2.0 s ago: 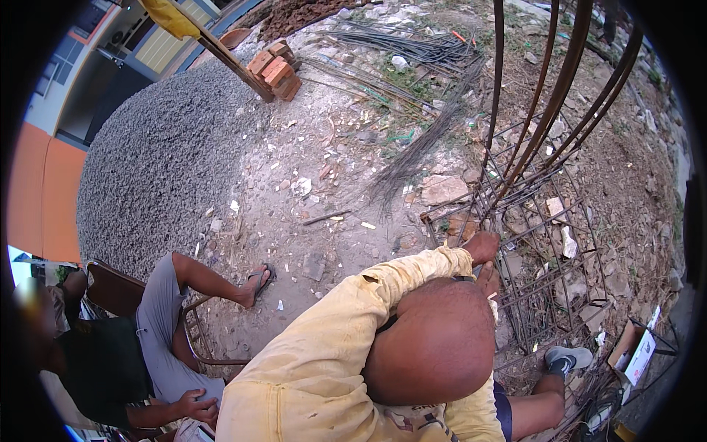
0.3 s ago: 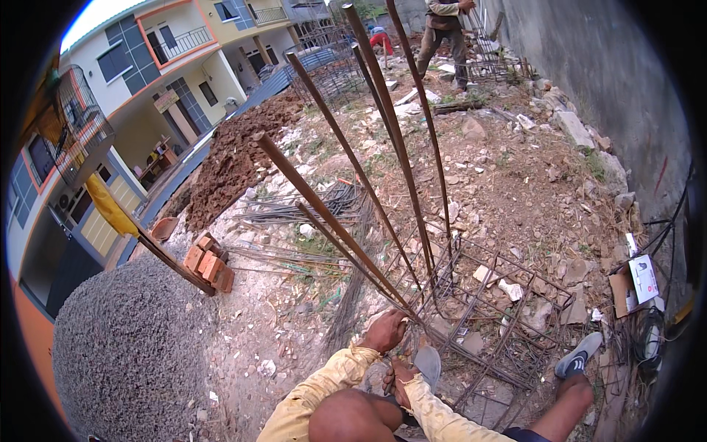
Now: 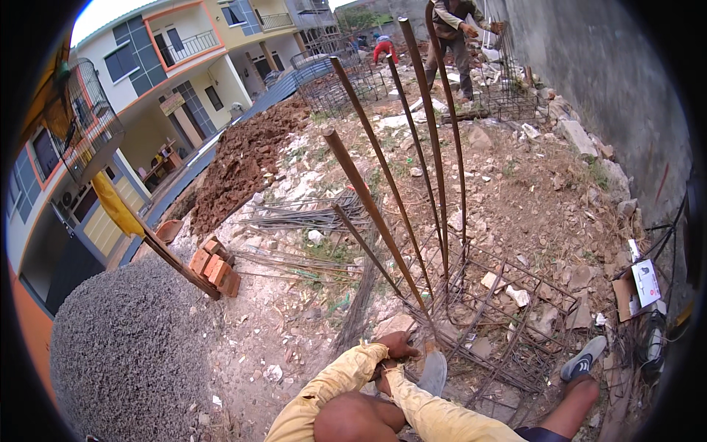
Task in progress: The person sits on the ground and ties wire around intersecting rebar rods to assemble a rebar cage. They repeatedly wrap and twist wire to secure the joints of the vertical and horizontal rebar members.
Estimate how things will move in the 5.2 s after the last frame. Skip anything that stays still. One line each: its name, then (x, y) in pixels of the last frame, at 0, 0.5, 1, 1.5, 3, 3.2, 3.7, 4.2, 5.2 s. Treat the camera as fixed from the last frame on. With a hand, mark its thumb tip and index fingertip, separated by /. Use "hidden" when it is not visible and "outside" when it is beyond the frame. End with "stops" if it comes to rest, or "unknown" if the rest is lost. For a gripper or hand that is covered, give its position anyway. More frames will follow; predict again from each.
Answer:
rusty steel tie-wire pincers: hidden (423, 383) (427, 373) (430, 386) (440, 369) (439, 369) (446, 371) (442, 376) (447, 370)
left hand: (417, 354)/(406, 344) (436, 347)/(432, 355) (439, 343)/(435, 354) (440, 348)/(435, 353) (449, 340)/(446, 351) (443, 339)/(446, 349) (445, 339)/(446, 349) (444, 337)/(445, 348) (429, 341)/(428, 347)
right hand: (390, 355)/(388, 367) (427, 357)/(416, 368) (439, 363)/(418, 378) (437, 367)/(424, 380) (447, 368)/(439, 384) (447, 365)/(436, 383) (441, 378)/(453, 372) (454, 365)/(437, 379) (456, 376)/(452, 376)

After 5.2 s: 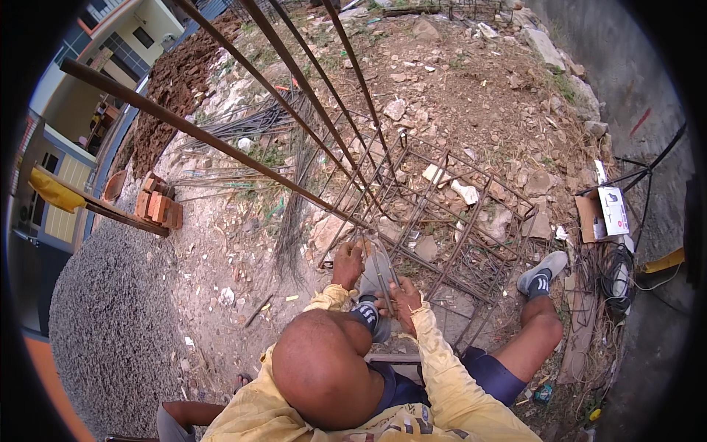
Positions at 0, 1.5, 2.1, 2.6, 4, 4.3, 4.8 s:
rusty steel tie-wire pincers: (383, 276) (376, 265) (372, 269) (377, 277) (399, 285) (400, 272) (399, 234)
thin piece of tie wire: (360, 240) (358, 242) (368, 244) (362, 238) (378, 255) (384, 247) (365, 223)
left hand: (361, 242)/(362, 249) (354, 238)/(356, 239) (365, 232)/(376, 239) (355, 233)/(367, 241) (367, 236)/(370, 232) (367, 228)/(371, 225) (335, 215)/(339, 212)
right hand: (394, 283)/(391, 282) (377, 284)/(386, 275) (374, 281)/(373, 288) (386, 268)/(367, 283) (384, 274)/(383, 268) (391, 258)/(392, 254) (381, 220)/(385, 219)

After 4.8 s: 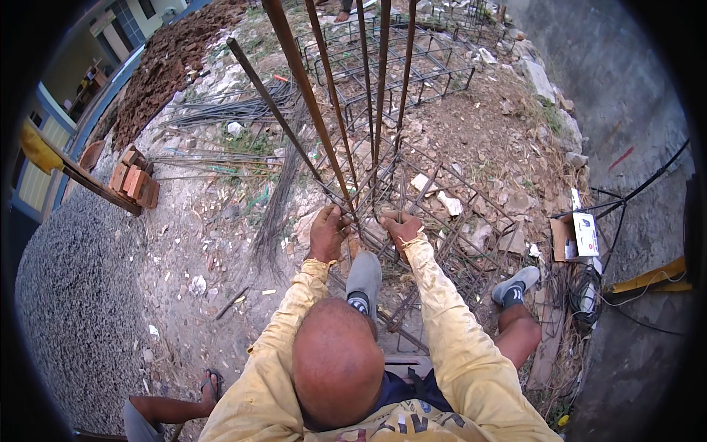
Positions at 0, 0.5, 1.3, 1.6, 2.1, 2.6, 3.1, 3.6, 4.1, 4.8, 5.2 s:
rusty steel tie-wire pincers: (395, 234) (367, 243) (362, 244) (363, 245) (359, 247) (359, 252) (360, 235) (346, 250) (391, 268) (390, 297) (389, 287)
thin piece of tie wire: (363, 220) (352, 230) (354, 214) (350, 214) (350, 219) (354, 221) (345, 219) (348, 223) (355, 222) (365, 230) (358, 222)
left hand: (335, 209)/(339, 207) (342, 242)/(345, 235) (354, 197)/(339, 191) (347, 210)/(338, 201) (345, 220)/(343, 221) (355, 219)/(358, 220) (338, 214)/(340, 217) (348, 217)/(355, 226) (354, 219)/(340, 222) (345, 217)/(354, 219) (351, 214)/(357, 221)
right hand: (381, 219)/(383, 219) (365, 219)/(362, 217) (357, 221)/(352, 217) (358, 220)/(355, 216) (356, 224)/(355, 219) (359, 224)/(355, 219) (350, 225)/(350, 220) (345, 228)/(347, 222) (373, 280)/(379, 265) (376, 302)/(383, 292) (375, 304)/(385, 286)

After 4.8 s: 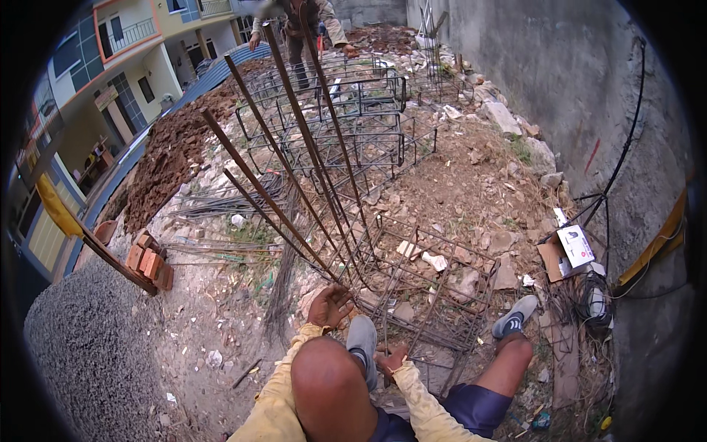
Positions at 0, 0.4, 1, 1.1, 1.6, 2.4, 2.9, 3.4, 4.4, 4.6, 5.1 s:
rusty steel tie-wire pincers: (387, 351) (383, 341) (361, 311) (358, 309) (353, 314) (359, 310) (348, 321) (341, 316) (348, 312) stops
thin piece of tie wire: (351, 295) (344, 289) (340, 290) (339, 289) (335, 288) (346, 279) (339, 285) (335, 285) hidden hidden hidden
left hand: (333, 286)/(341, 287) (337, 283)/(343, 289) (336, 289)/(337, 289) (334, 290)/(334, 290) (331, 291)/(334, 296) (339, 280)/(343, 272) (334, 280)/(337, 276) stops
right hand: (374, 357)/(380, 348) (372, 358)/(379, 342) (366, 333)/(365, 312) (368, 330)/(365, 309) (352, 330)/(357, 336) (359, 327)/(363, 326) (355, 325)/(342, 334) (331, 322)/(336, 331) (342, 330)/(353, 331) (354, 325)/(337, 338) (348, 327)/(347, 339)

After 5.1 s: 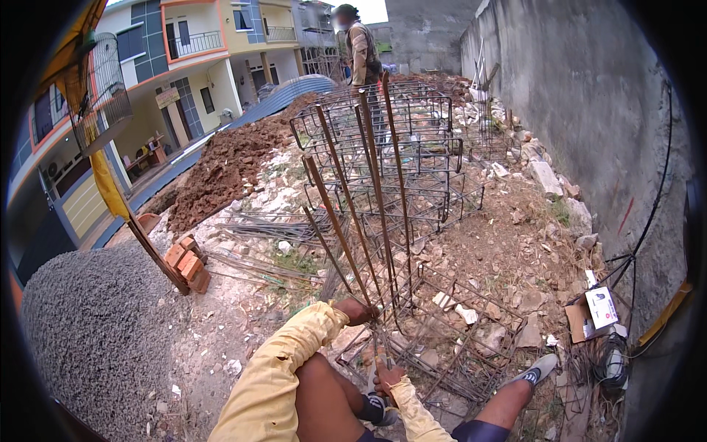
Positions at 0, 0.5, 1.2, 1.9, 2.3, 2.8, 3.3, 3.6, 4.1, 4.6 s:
rusty steel tie-wire pincers: (381, 351) (388, 347) (389, 351) (379, 352) (381, 350) (392, 357) (409, 404) (405, 406) (406, 409) (434, 395)
right hand: (377, 361)/(373, 372) (380, 371)/(397, 363) (388, 366)/(392, 360) (390, 361)/(375, 374) (388, 357)/(366, 364) (397, 358)/(380, 357) (408, 392)/(408, 388) (404, 394)/(403, 392) (402, 393)/(402, 395) (437, 381)/(441, 377)

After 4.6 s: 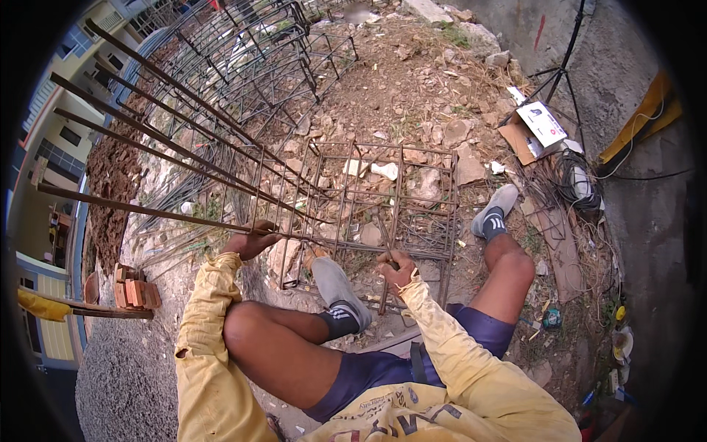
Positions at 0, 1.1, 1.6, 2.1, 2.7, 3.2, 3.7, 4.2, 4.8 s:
rusty steel tie-wire pincers: (387, 282) hidden hidden hidden (287, 210) (174, 94) (337, 98) (322, 136) (366, 161)
thin piece of tie wire: hidden hidden hidden (280, 317) (232, 360) (114, 202) (292, 169) (295, 182) (322, 204)
left hand: (281, 238)/(271, 228) (287, 326)/(282, 326) (266, 307)/(261, 305) (303, 323)/(305, 319) (230, 373)/(231, 367) (48, 247)/(78, 230) (232, 188)/(253, 185) (235, 206)/(259, 198) (303, 248)/(304, 240)
right hand: (380, 265)/(382, 259) (432, 281)/(435, 282) (449, 283)/(454, 283) (418, 259)/(423, 256) (275, 246)/(262, 231) (202, 166)/(186, 155) (347, 134)/(341, 126) (337, 164)/(334, 164) (344, 167)/(343, 163)

